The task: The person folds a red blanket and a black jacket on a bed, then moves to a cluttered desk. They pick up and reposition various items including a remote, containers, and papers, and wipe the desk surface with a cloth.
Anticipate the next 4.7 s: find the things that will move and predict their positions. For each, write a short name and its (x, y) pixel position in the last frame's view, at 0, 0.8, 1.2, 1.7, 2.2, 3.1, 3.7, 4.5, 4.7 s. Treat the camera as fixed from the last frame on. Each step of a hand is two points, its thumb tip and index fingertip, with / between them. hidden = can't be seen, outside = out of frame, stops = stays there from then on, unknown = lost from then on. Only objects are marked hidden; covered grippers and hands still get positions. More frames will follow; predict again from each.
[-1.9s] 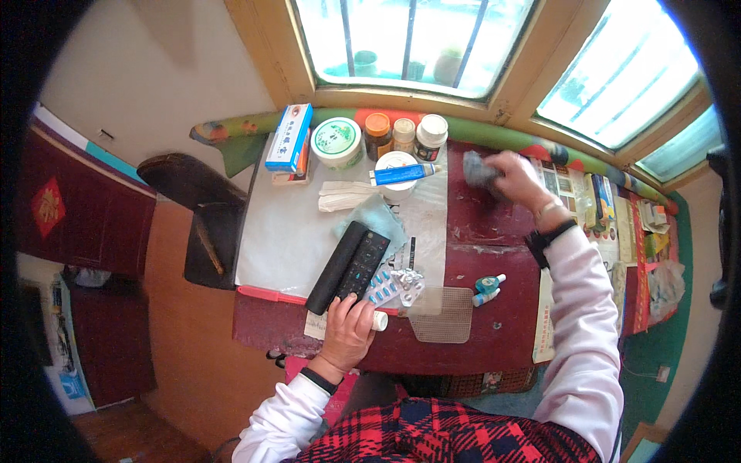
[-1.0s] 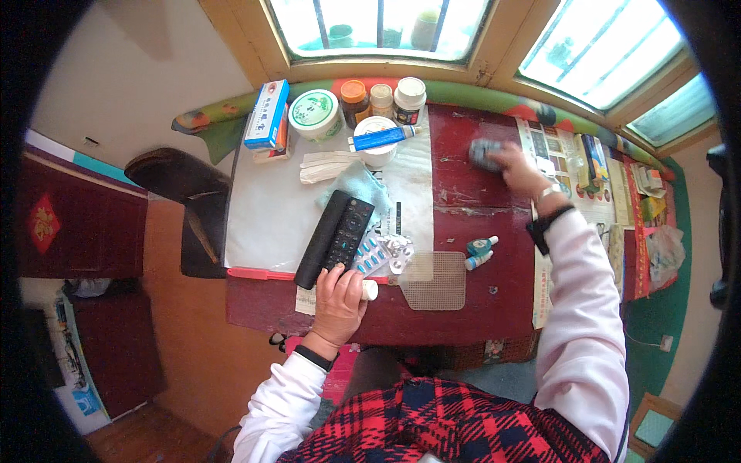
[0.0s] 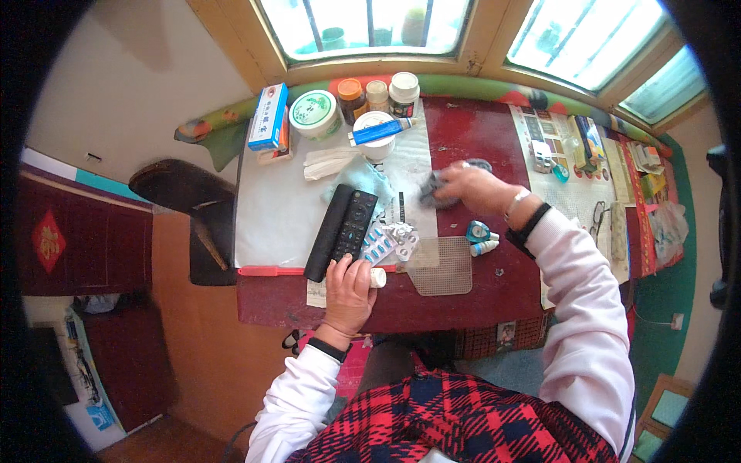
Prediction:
grey wiping cloth: (446, 185) (532, 227) stops
small white pill bottle: (377, 278) hidden hidden (428, 103) stops
pair of white and teal dropper bottles: (483, 240) (483, 240) (483, 240) (489, 232) hidden hidden (402, 137) stops
small round teal case: (560, 174) (560, 174) (560, 174) (560, 174) (560, 174) (560, 174) (560, 174) (450, 151) hidden
left hand: (372, 285)/(369, 262) (437, 117)/(437, 112) (424, 107)/(420, 106) (495, 265)/(505, 258) (487, 243)/(490, 234) (422, 120)/(421, 124) (511, 155)/(514, 150) (431, 144)/(431, 144) (469, 143)/(468, 141)
right hand: (459, 195)/(438, 197) (516, 255)/(523, 226) stops

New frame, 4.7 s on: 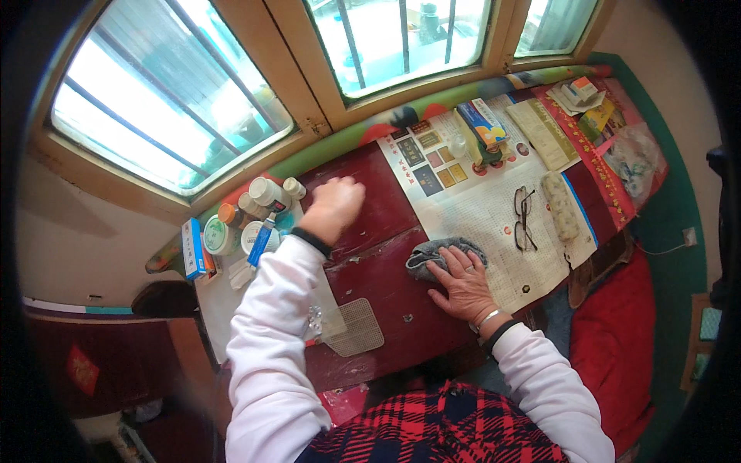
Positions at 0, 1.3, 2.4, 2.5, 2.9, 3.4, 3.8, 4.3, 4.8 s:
grey wiping cloth: (443, 258) (444, 255) (429, 272) (427, 289) (432, 291) (437, 292) stops
bunch of blister packs with blue capsules: (314, 323) (314, 323) (327, 308) (328, 306) (319, 256) stops
long black remote control: (266, 314) (266, 314) (266, 314) (266, 314) (266, 314) (266, 314) (276, 311) (293, 320) (293, 320)
black remote control: (277, 314) (277, 314) (277, 314) (277, 314) (277, 314) (277, 314) (291, 323) (309, 330) (309, 330)
light blue lens cloth: (274, 276) (274, 276) (274, 276) (274, 276) (274, 276) (274, 276) (274, 276) (281, 277) (206, 318)
left hand: (350, 200)/(351, 198) (331, 244)/(333, 231) (316, 300)/(315, 289) (318, 294)/(318, 286) (282, 258)/(284, 255) (245, 274)/(243, 269) (294, 322)/(263, 299) (282, 296)/(274, 277) (212, 320)/(210, 318)
right hand: (434, 292)/(431, 264) (439, 285)/(434, 260) (442, 288)/(434, 277) (437, 306)/(431, 291) (438, 311)/(433, 291) (444, 312)/(439, 292) stops

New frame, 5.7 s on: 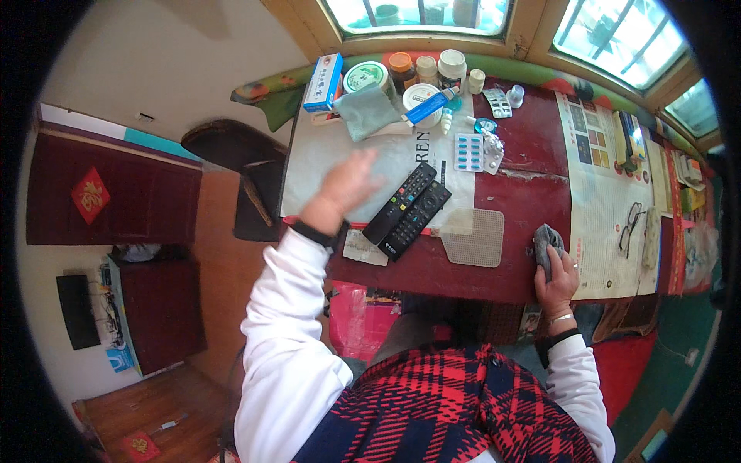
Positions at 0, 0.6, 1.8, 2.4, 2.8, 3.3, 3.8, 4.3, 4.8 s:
grey wiping cloth: (546, 247) (547, 243) (380, 195) (458, 174) (417, 183) (299, 219) (381, 218) (374, 206) (322, 250)
long black remote control: (399, 203) (420, 203) (316, 158) stops
black remote control: (415, 220) (433, 221) (320, 170) stops
fly swatter with red handle: (425, 231) (425, 231) (373, 236) (398, 246) (402, 256) (368, 270) (404, 261) (277, 267) (256, 256)
small handwritten paper note: (365, 248) (365, 248) (365, 248) (369, 256) (375, 274) (377, 283) (378, 277) (263, 310) (250, 303)
left hand: (382, 181)/(373, 151) (405, 237)/(420, 194) (342, 236)/(342, 232) (368, 277)/(368, 236) (372, 279)/(384, 252) (374, 282)/(382, 265) (375, 279)/(379, 264) (265, 313)/(261, 298) (252, 310)/(246, 294)
right hand: (542, 267)/(551, 246) (543, 264)/(552, 244) (400, 205)/(387, 195) (461, 192)/(461, 167) (428, 204)/(426, 187) (318, 233)/(308, 228) (403, 226)/(389, 236) (380, 217)/(377, 209) (343, 263)/(336, 267)

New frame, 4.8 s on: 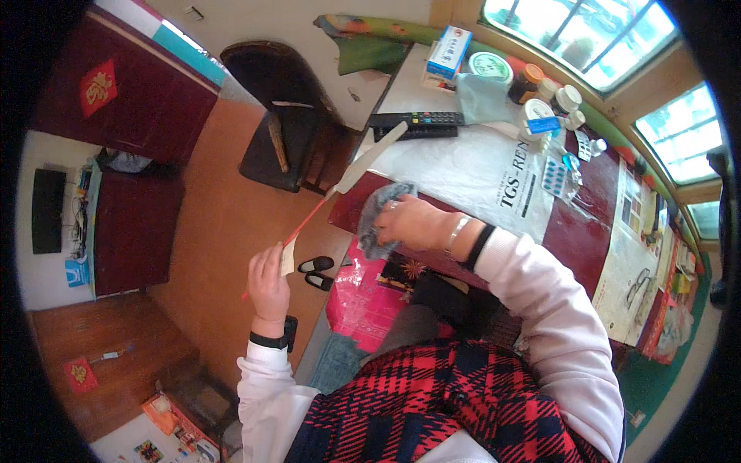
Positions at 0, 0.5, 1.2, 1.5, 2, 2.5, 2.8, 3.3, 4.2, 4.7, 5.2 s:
grey wiping cloth: (382, 216) (540, 287) (528, 231) (552, 261) (547, 290) (588, 213) (539, 304) (602, 291) (640, 187) (605, 256) (612, 336)
fly swatter with red handle: (323, 201) (457, 183) (476, 170) stops
small handwritten paper note: (287, 257) (396, 200) (433, 177) (440, 183) (431, 185) stops
left hand: (279, 264)/(280, 244) (374, 200)/(389, 183) (418, 179)/(428, 164) (436, 224)/(440, 189) (462, 238)/(448, 203) (454, 238)/(441, 206) (445, 231)/(437, 201) (546, 321)/(570, 301) (553, 326)/(569, 322) (555, 323)/(572, 319) (613, 294)/(623, 276)
right hand: (401, 238)/(391, 240) (543, 310)/(533, 306) (532, 251)/(518, 241) (566, 271)/(556, 257) (559, 301)/(549, 291) (596, 234)/(590, 216) (541, 328)/(538, 314) (592, 302)/(600, 290) (630, 196)/(640, 188) (605, 269)/(601, 258) (613, 347)/(621, 329)

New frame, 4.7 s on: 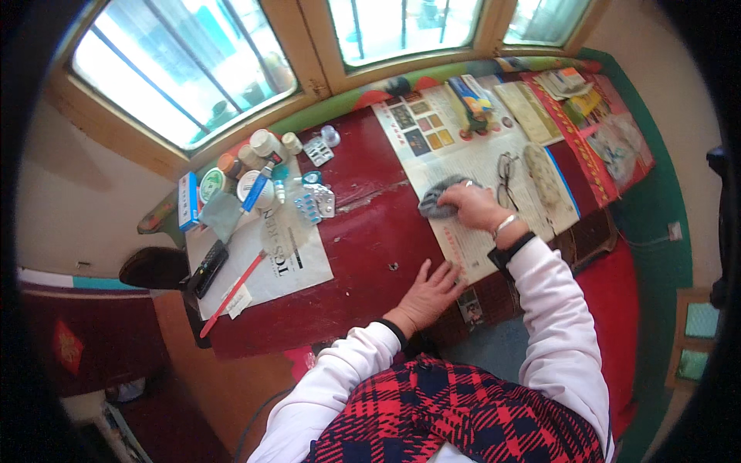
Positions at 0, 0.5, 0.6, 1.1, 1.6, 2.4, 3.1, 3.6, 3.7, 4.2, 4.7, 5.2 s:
grey wiping cloth: (443, 197) (528, 250) (526, 223) (521, 202) (526, 200) (523, 186) (404, 106) (472, 206) (482, 226) (496, 229) (472, 242) (545, 185)
dark-framed eyeglasses: (507, 181) (507, 181) (507, 181) (453, 171) (307, 208) (287, 247) stops
left hand: (448, 296)/(464, 278) (481, 220)/(475, 194) (494, 194)/(483, 173) (435, 181)/(428, 176) (303, 207)/(295, 207) (346, 301)/(325, 276) (355, 313)/(336, 286) (354, 307)/(335, 282) (354, 306)/(335, 280) (354, 300)/(334, 277) (358, 288)/(345, 265) (540, 191)/(535, 164)
right hand: (455, 206)/(441, 202) (542, 256)/(533, 234) (544, 230)/(545, 208) (511, 221)/(523, 200) (521, 216)/(529, 197) (537, 196)/(538, 170) (424, 103)/(410, 91) (491, 202)/(476, 196) (501, 227)/(488, 219) (509, 244)/(502, 225) (499, 258)/(490, 243) (545, 203)/(556, 186)

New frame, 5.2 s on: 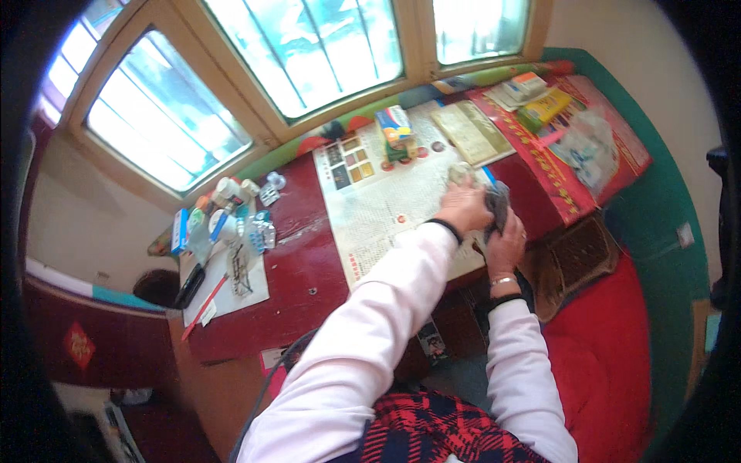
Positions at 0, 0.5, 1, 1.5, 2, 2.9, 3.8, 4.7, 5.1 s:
grey wiping cloth: (497, 207) (502, 208) (499, 213) (497, 216) (502, 217) (505, 214) (501, 197) (401, 233) (405, 226)
beige patterned glasses case: (465, 185) (458, 187) (307, 193) (286, 206) stops
stack of colourful medicine boxes: (396, 131) (396, 131) (396, 131) (396, 131) (395, 127) (364, 164) (265, 279) (312, 161) (311, 169)
left hand: (483, 214)/(479, 185) (486, 204)/(477, 183) (325, 208)/(319, 185) (406, 146)/(386, 124) (426, 150)/(404, 125) (369, 192)/(363, 159) (279, 307)/(259, 274) (342, 186)/(329, 159) (367, 284)/(363, 237)
right hand: (499, 227)/(509, 206) (502, 228)/(511, 207) (505, 229)/(513, 207) (503, 232)/(510, 209) (507, 233)/(514, 210) (511, 231)/(517, 209) (506, 211)/(504, 188) (420, 255)/(409, 229) (428, 225)/(416, 213)

